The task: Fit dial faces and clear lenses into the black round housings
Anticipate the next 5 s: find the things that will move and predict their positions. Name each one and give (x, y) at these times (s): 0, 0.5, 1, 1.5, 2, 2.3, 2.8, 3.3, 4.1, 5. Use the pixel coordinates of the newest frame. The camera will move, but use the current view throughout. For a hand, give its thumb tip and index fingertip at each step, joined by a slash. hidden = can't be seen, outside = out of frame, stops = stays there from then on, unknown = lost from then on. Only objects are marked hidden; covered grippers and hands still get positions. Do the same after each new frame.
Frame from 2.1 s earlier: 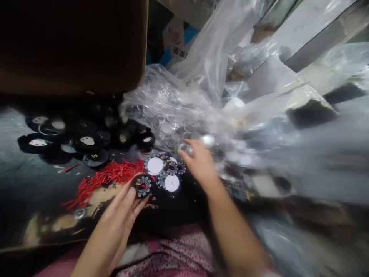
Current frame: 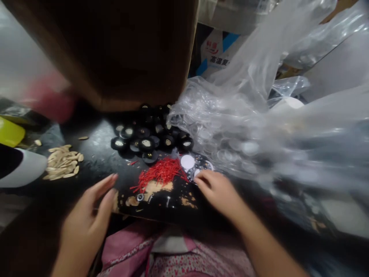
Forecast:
black round housing: (146, 144) (150, 157) (156, 200) (168, 188) (172, 187) (177, 187) (178, 192) (156, 193) (160, 186) (172, 186)
black printed dial face: hidden hidden (189, 162) (188, 183) (192, 186) (181, 189) (180, 195) (158, 193) (160, 185) (175, 187)
left hand: (125, 180)/(120, 166) (152, 161)/(146, 150) (164, 194)/(163, 190) (157, 179)/(167, 173) (164, 180)/(169, 176) (170, 185)/(175, 177) (179, 196)/(178, 183) (159, 193)/(155, 186) (160, 186)/(165, 181) (174, 191)/(172, 180)
right hand: (197, 180)/(196, 185) (192, 182)/(186, 179) (196, 160)/(192, 159) (184, 182)/(179, 175) (193, 179)/(185, 176) (185, 182)/(181, 181) (185, 191)/(188, 185) (187, 180)/(185, 181) (176, 186)/(175, 187) (180, 190)/(182, 199)

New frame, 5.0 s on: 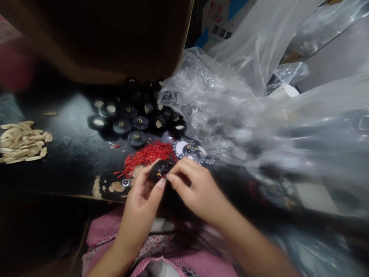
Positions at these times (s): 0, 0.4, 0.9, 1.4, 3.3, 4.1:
black round housing: (137, 138) (137, 138) (137, 138) (137, 138) (137, 138) (146, 172)
left hand: (162, 177)/(161, 165) (162, 182)/(160, 170) (159, 177)/(158, 163) (158, 176)/(155, 162) (87, 205)/(74, 178) (135, 161)/(150, 160)
right hand: (169, 175)/(172, 184) (165, 181)/(173, 193) (167, 174)/(165, 176) (194, 145)/(193, 143) (152, 177)/(152, 185) (204, 155)/(196, 149)

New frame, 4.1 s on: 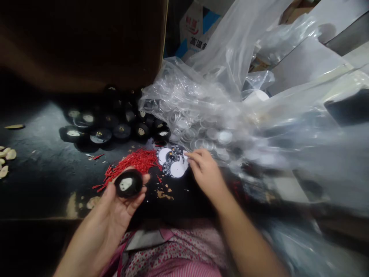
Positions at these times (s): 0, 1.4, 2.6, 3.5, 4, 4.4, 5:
black round housing: (129, 184) (155, 186) (127, 189) (141, 189) (146, 184) (149, 183) (149, 189)
clear round lens: hidden hidden hidden hidden hidden (195, 154) (150, 188)
black printed dial face: (178, 156) (159, 190) (127, 190) hidden hidden (152, 183) (151, 190)
left hand: (115, 174)/(132, 171) (150, 188)/(156, 175) (124, 188)/(128, 174) (145, 194)/(143, 182) (137, 190)/(141, 180) (141, 183)/(148, 174) (150, 185)/(152, 175)
right hand: (189, 161)/(181, 155) (160, 179)/(161, 178) (149, 187)/(152, 192) (149, 194)/(157, 207) (148, 185)/(147, 190) (185, 156)/(184, 152) (157, 184)/(144, 175)

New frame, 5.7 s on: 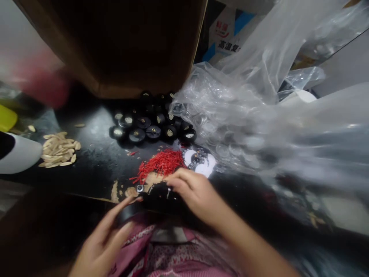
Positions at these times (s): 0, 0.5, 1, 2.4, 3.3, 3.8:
black round housing: (137, 135) (137, 136) hidden (185, 182) (162, 184) (159, 177)
black printed dial face: hidden hidden (200, 158) (189, 184) (163, 185) (160, 176)
left hand: (143, 213)/(144, 194) (143, 140)/(139, 130) unknown
right hand: (168, 175)/(170, 187) (170, 193)/(172, 201) (204, 174)/(204, 163) (190, 177)/(196, 179) (180, 167)/(180, 168) (175, 176)/(178, 178)

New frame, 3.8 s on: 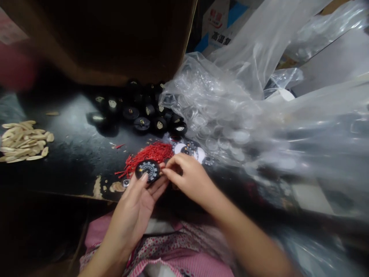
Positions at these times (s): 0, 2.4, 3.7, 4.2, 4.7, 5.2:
black round housing: (148, 172) (173, 171) hidden hidden hidden hidden
black round housing: (97, 119) (97, 119) (97, 119) (88, 115) (127, 166) (163, 180)
black printed dial face: (148, 171) (169, 174) hidden hidden hidden hidden
red pointer needle: (162, 168) (168, 174) hidden hidden hidden hidden
left hand: (148, 170)/(153, 162) (162, 178)/(160, 165) (106, 226)/(111, 201) (102, 112)/(83, 108) (129, 170)/(119, 157) (149, 167)/(160, 165)
right hand: (164, 170)/(168, 172) (211, 143)/(211, 136) (160, 169)/(164, 182) (167, 186)/(168, 195) (185, 164)/(185, 152) (193, 158)/(191, 160)

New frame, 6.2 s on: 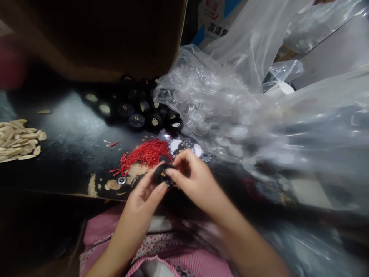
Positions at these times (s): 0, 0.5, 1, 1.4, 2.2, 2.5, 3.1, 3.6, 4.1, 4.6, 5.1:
black round housing: (163, 175) (150, 185) (145, 174) (143, 174) (155, 171) (155, 177) (159, 171) (161, 173) (166, 169) (162, 183) hidden
clear round lens: hidden hidden hidden hidden hidden hidden hidden (200, 133) (179, 163) (164, 180) hidden
black printed dial face: (166, 177) (156, 176) (146, 174) (144, 174) (159, 173) (159, 173) (160, 174) (161, 175) (166, 169) hidden hidden
left hand: (164, 181)/(162, 166) (155, 193)/(154, 173) (146, 175)/(149, 165) (144, 174)/(148, 166) (159, 179)/(157, 167) (160, 182)/(157, 171) unknown
right hand: (168, 170)/(173, 168) (184, 169)/(177, 170) (161, 172)/(163, 174) (162, 176)/(166, 176) (165, 176)/(168, 184) (164, 181)/(170, 192) (163, 175)/(161, 178) (193, 137)/(194, 133) (185, 155)/(177, 146) (167, 158)/(168, 178) (152, 177)/(153, 185)

